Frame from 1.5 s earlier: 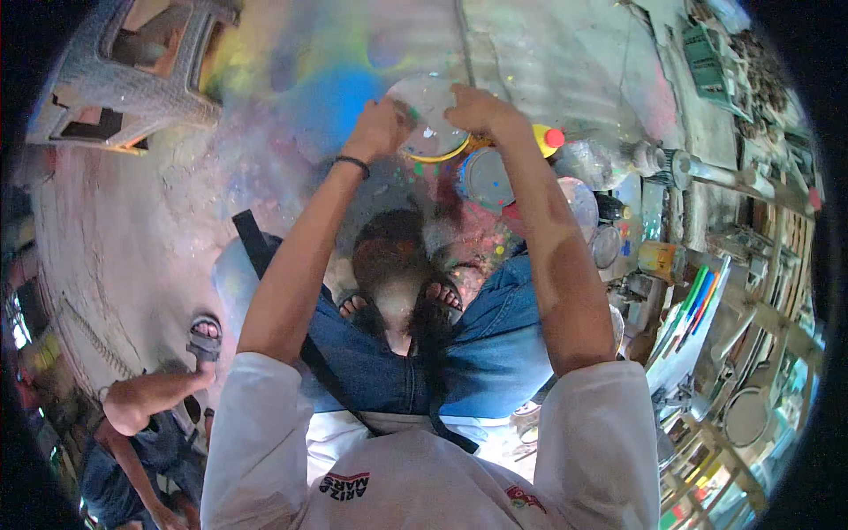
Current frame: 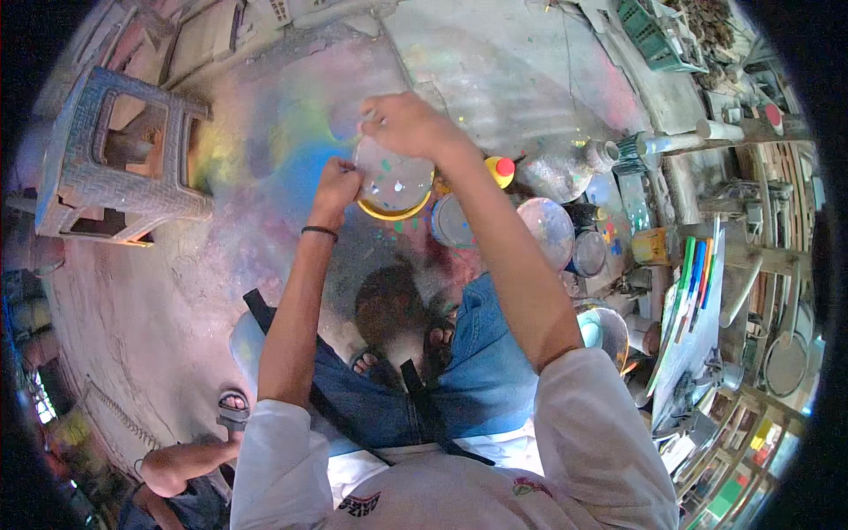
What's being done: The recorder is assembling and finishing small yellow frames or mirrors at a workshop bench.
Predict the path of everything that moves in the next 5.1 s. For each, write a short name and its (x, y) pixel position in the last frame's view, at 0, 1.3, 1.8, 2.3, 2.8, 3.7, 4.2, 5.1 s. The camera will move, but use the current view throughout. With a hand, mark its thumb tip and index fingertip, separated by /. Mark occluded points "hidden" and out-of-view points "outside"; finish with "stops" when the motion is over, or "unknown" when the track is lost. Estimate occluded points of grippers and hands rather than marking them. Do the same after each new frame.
round paint-spattered gray lid: (394, 172) (263, 140) (251, 156) (272, 155) (260, 173) (382, 180) (391, 176) (392, 175)
left hand: (366, 167)/(355, 163) (240, 123)/(238, 115) (231, 120)/(234, 116) (239, 111)/(243, 109) (234, 127)/(234, 124) (360, 160)/(358, 152) (368, 153)/(361, 150) (414, 194)/(392, 138)
right hand: (362, 128)/(364, 113) (423, 99)/(421, 103) (409, 179)/(409, 176) (429, 184)/(436, 182) (393, 185)/(393, 193) (450, 102)/(429, 97) (459, 103)/(438, 97) (481, 97)/(463, 87)

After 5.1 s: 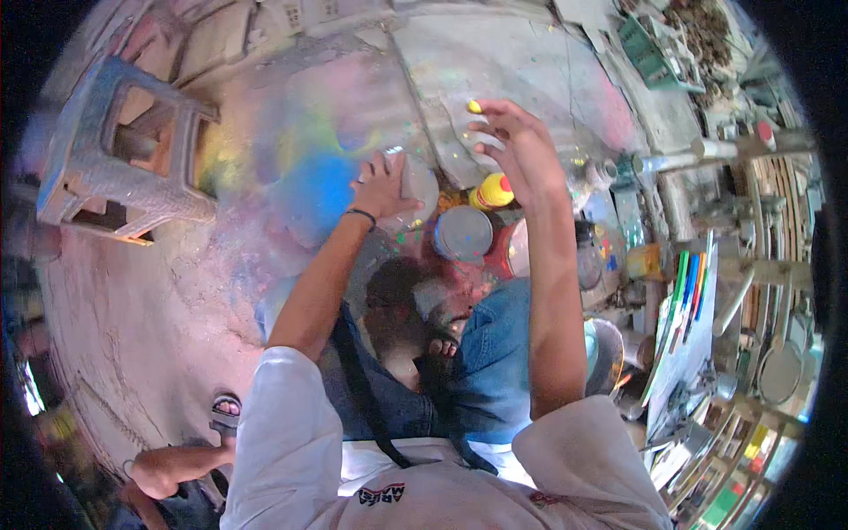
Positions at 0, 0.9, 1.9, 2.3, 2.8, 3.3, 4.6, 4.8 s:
round paint-spattered gray lid: (401, 189) (335, 235) hidden hidden hidden hidden hidden hidden
brown woven-top plastic stool: hidden hidden (639, 521) (639, 521) (639, 521) (639, 521) (651, 521) (655, 512)
left hand: (420, 209)/(401, 153) outside outside unknown
right hand: (493, 119)/(477, 109) (677, 416)/(648, 412) outside outside outside outside outside outside

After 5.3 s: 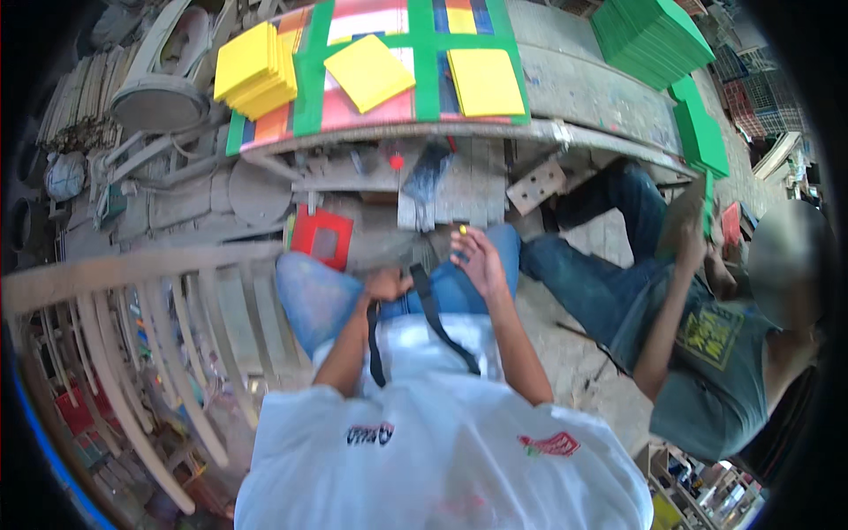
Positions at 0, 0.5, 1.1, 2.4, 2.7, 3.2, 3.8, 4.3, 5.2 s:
brown woven-top plastic stool: (404, 272) (378, 263) stops
left hand: (412, 280)/(398, 275) (413, 266)/(399, 266) stops
right hand: (477, 235)/(463, 231) (493, 216)/(479, 210) (480, 211)/(464, 209) stops

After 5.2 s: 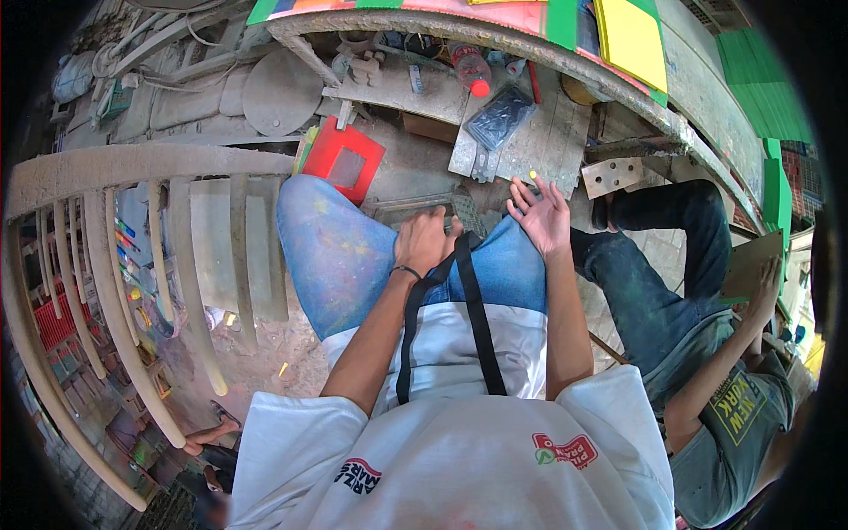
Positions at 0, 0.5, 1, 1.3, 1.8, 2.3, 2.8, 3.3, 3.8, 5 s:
left hand: (457, 220)/(439, 217) (457, 222)/(439, 215) (457, 220)/(438, 216) (454, 216)/(439, 215) (451, 209)/(440, 213) (442, 211)/(433, 215) (435, 209)/(424, 214) (428, 211)/(418, 216) (422, 214)/(412, 217) (402, 227)/(395, 221)
right hand: (554, 183)/(533, 176) (553, 183)/(533, 176) (553, 183)/(533, 176) (556, 182)/(536, 175) (546, 190)/(528, 181) (565, 162)/(546, 161) (632, 183)/(622, 176) (606, 196)/(599, 190) (603, 201)/(596, 192) (576, 220)/(553, 201)

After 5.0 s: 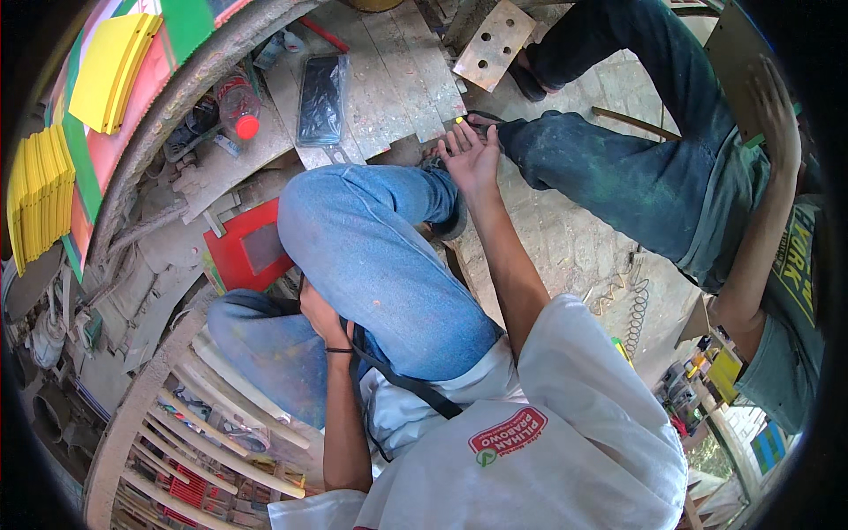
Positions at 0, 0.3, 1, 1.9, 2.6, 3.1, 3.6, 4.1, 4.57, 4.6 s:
small yellow rectangular board: (105, 70) (105, 70) (105, 70) (105, 70) (105, 70) (105, 70) (105, 70) (113, 58) (131, 59) (134, 58)
left hand: (325, 279)/(319, 275) (326, 279)/(321, 275) (329, 275)/(322, 272) (328, 273)/(322, 271) (324, 269)/(317, 260) (321, 262)/(317, 258) (313, 249)/(316, 250) (111, 79)/(77, 72) unknown
right hand: (495, 125)/(459, 120) (496, 123)/(457, 120) (501, 115)/(460, 116) (501, 116)/(460, 115) (509, 126)/(468, 118) (481, 147)/(438, 153) (330, 155)/(320, 111) (347, 136)/(347, 101) (336, 140)/(343, 101) (336, 140)/(342, 101)

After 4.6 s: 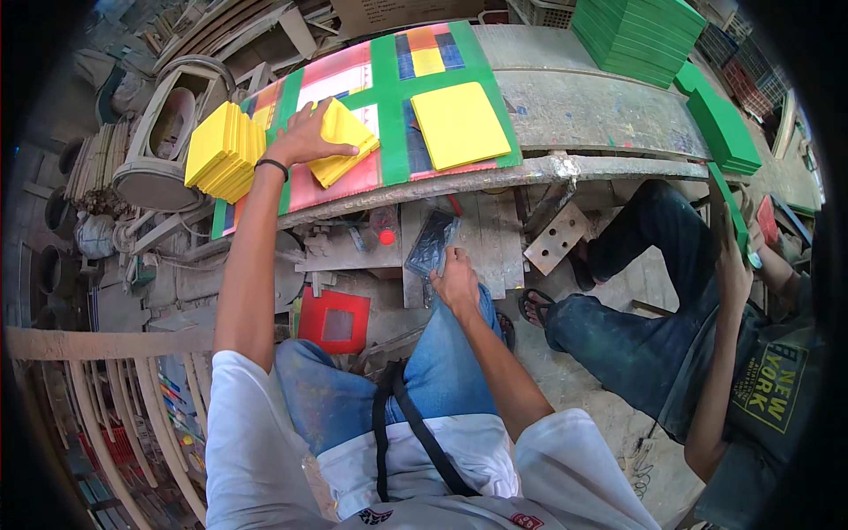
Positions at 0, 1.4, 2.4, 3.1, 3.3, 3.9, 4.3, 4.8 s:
small yellow rectangular board: (338, 138) (305, 397) (299, 437) hidden hidden hidden hidden (298, 455)
left hand: (351, 154)/(330, 97) (304, 486)/(269, 374) (278, 459)/(285, 363) unknown
right hand: (434, 273)/(448, 249) (441, 281)/(440, 257) (347, 514)/(260, 431) (358, 500)/(271, 431) (346, 509)/(275, 427) (348, 505)/(281, 425) (345, 506)/(296, 416) (277, 476)/(246, 394)

